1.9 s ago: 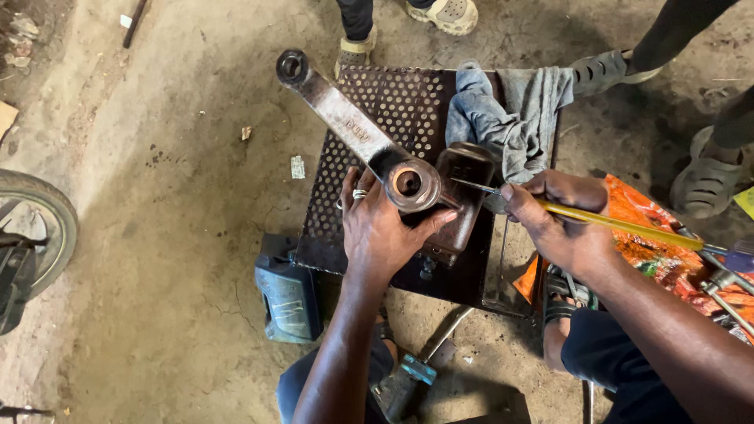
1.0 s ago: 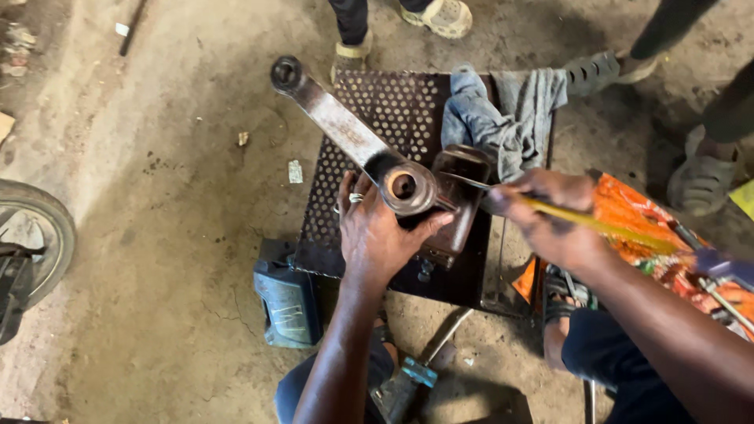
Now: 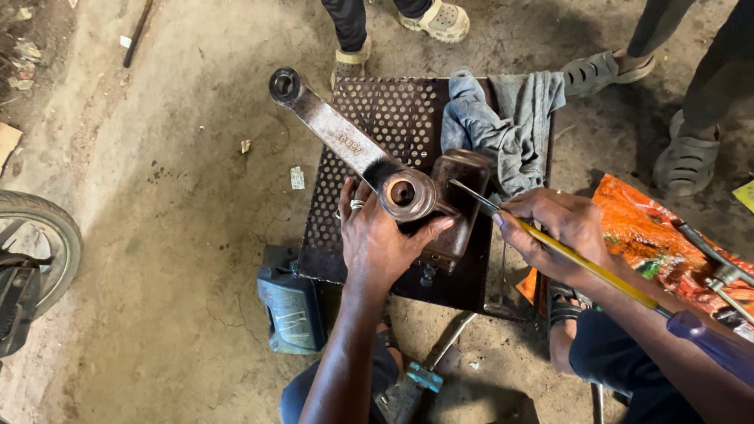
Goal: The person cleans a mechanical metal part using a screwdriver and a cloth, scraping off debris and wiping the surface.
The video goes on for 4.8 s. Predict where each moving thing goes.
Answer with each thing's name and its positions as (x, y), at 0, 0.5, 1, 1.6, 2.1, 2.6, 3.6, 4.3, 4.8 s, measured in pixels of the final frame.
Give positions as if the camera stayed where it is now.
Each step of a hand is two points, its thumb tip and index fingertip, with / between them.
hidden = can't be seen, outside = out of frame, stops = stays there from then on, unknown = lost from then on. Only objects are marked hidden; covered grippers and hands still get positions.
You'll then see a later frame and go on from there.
long yellow screwdriver with purple handle: (613, 280) (613, 278) (635, 270) (645, 253) (634, 257) (630, 252) (614, 279) (603, 295) (616, 285)
right hand: (502, 222)/(517, 220) (504, 215)/(518, 213) (522, 221)/(526, 211) (522, 220)/(522, 217) (518, 227)/(518, 214) (514, 222)/(515, 214) (515, 236)/(516, 224) (506, 243)/(510, 229) (500, 230)/(513, 237)

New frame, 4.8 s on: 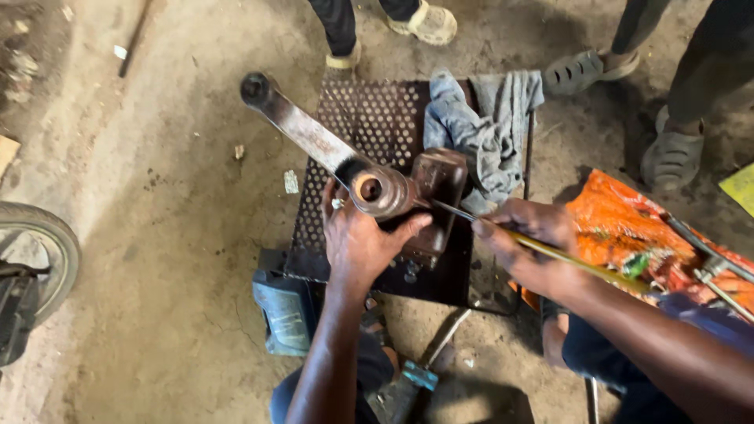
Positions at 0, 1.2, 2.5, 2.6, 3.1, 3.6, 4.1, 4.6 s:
long yellow screwdriver with purple handle: (595, 271) (606, 254) (591, 252) (612, 250) (606, 250) (606, 255) (603, 248) (570, 270)
right hand: (482, 223)/(495, 229) (493, 219)/(503, 218) (494, 214)/(491, 207) (497, 206)/(496, 212) (500, 212)/(499, 213) (498, 221)/(496, 213) (500, 211)/(507, 210) (484, 222)/(481, 210)

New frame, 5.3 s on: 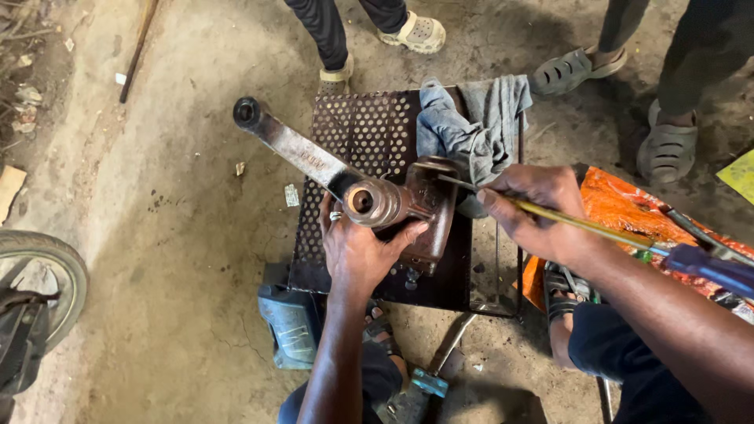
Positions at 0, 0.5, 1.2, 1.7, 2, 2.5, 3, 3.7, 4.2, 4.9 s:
long yellow screwdriver with purple handle: (601, 231) (587, 229) (595, 247) (601, 242) (546, 293) (592, 251) (617, 223) (563, 251) (577, 241) (624, 200)
left hand: (425, 225)/(384, 190) (425, 225)/(386, 188) (417, 218)/(396, 190) (432, 226)/(403, 194) (430, 223)/(385, 182) (432, 225)/(386, 185) (431, 224)/(382, 179) (427, 226)/(388, 184) (429, 231)/(390, 191) (422, 244)/(387, 177)
right hand: (478, 190)/(485, 201) (489, 202)/(490, 204) (495, 231)/(487, 220) (496, 231)/(494, 224) (479, 230)/(474, 223) (480, 230)/(476, 226) (496, 224)/(496, 218) (469, 219)/(468, 214) (470, 199)/(467, 199) (498, 216)/(505, 224)

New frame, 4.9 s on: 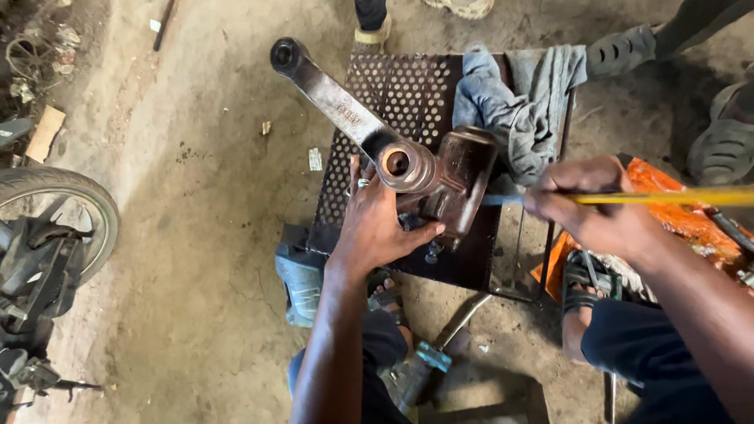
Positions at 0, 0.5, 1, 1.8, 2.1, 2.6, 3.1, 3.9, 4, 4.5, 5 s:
brown metal gearbox with lever arm: (424, 173) (428, 167) (437, 150) (430, 135) (430, 135) (430, 135) (421, 110) (405, 102) (405, 102) (409, 97) (399, 103)
long yellow screwdriver with purple handle: (672, 198) (598, 281) (589, 264) (615, 316) (638, 301) (539, 320) (512, 321) (518, 304) (543, 301) (511, 296) (512, 251)
left hand: (441, 228)/(410, 156) (438, 229)/(407, 148) (413, 223)/(388, 166) (434, 293)/(426, 275) (422, 278)/(427, 276) (419, 148)/(349, 93) (413, 44)/(398, 41) outside outside outside outside
right hand: (526, 205)/(532, 213) (488, 226)/(486, 221) (485, 222)/(479, 209) (481, 309)/(467, 296) (522, 307)/(501, 298) (498, 233)/(491, 214) (489, 247)/(487, 227) (491, 233)/(499, 205) (507, 230)/(507, 197) (487, 221)/(486, 181) (486, 205)/(482, 161)

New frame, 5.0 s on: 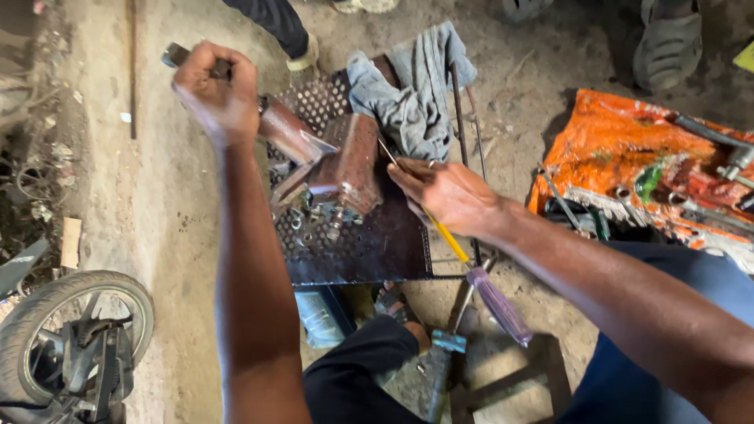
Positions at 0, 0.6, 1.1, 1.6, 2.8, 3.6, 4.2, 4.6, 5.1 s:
long yellow screwdriver with purple handle: (454, 244) (455, 268) (447, 241) (451, 241) (455, 246) (447, 238) (451, 251) (451, 278) (444, 252)
right hand: (418, 208)/(398, 170) (418, 208)/(400, 177) (424, 209)/(393, 174) (424, 209)/(401, 173) (407, 207)/(388, 177) (408, 201)/(389, 174) (420, 205)/(400, 184) (411, 215)/(389, 192) (413, 207)/(389, 184)

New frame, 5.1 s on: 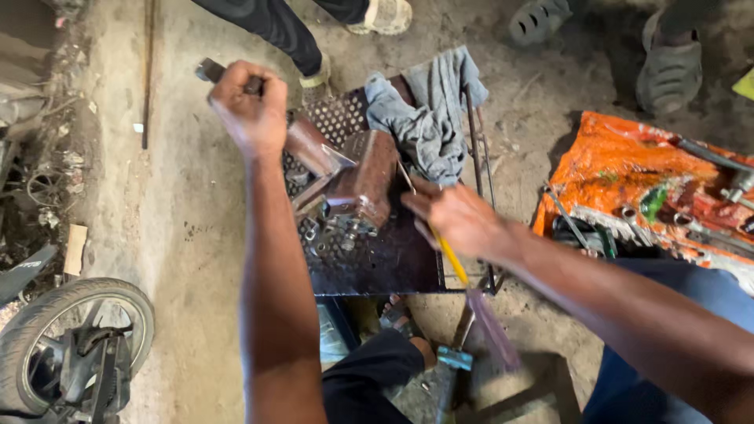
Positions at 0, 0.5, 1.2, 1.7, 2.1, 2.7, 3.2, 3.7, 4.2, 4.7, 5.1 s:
long yellow screwdriver with purple handle: (456, 265) (451, 254) (457, 277) (452, 282) (464, 263) (460, 257) (447, 263) (470, 284) (474, 272) (470, 250) (476, 254)
right hand: (426, 220)/(403, 197) (427, 224)/(404, 190) (424, 225)/(392, 186) (410, 207)/(390, 186) (422, 213)/(410, 196) (415, 214)/(401, 194) (417, 230)/(406, 200) (420, 222)/(401, 202) (432, 223)/(415, 209) (435, 218)/(416, 192) (428, 213)/(413, 198)

